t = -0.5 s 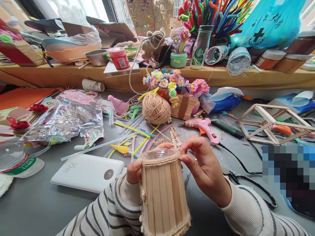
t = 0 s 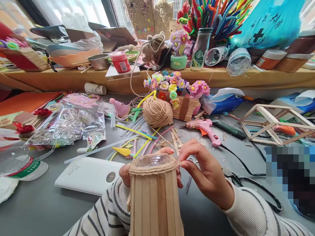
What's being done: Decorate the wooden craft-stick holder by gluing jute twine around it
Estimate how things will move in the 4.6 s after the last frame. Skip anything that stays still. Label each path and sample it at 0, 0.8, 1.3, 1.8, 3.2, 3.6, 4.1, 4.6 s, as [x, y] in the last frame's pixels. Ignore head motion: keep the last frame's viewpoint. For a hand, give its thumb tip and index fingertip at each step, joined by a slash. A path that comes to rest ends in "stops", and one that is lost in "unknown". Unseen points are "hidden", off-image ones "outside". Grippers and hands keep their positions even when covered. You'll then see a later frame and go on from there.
wooden craft-stick holder: hidden [162, 202] [168, 190] [162, 163] [166, 174] [171, 162] stops
jute twine strand: [175, 155] [175, 153] [181, 149] [179, 149] [185, 166] [187, 159] stops
right hand: [182, 161]/[181, 166] [182, 155]/[179, 160] [189, 145]/[185, 145] [187, 159]/[182, 151] [184, 206]/[165, 143] [183, 184]/[172, 140] [183, 182]/[171, 140] [182, 182]/[171, 142]

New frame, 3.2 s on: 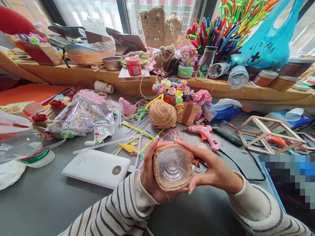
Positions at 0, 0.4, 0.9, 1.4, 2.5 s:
wooden craft-stick holder: [172, 168] [176, 159] [177, 159] [177, 159] [176, 157]
right hand: [189, 194]/[172, 141] [187, 179]/[176, 140] [186, 177]/[175, 140] [186, 176]/[175, 142] [180, 175]/[182, 134]

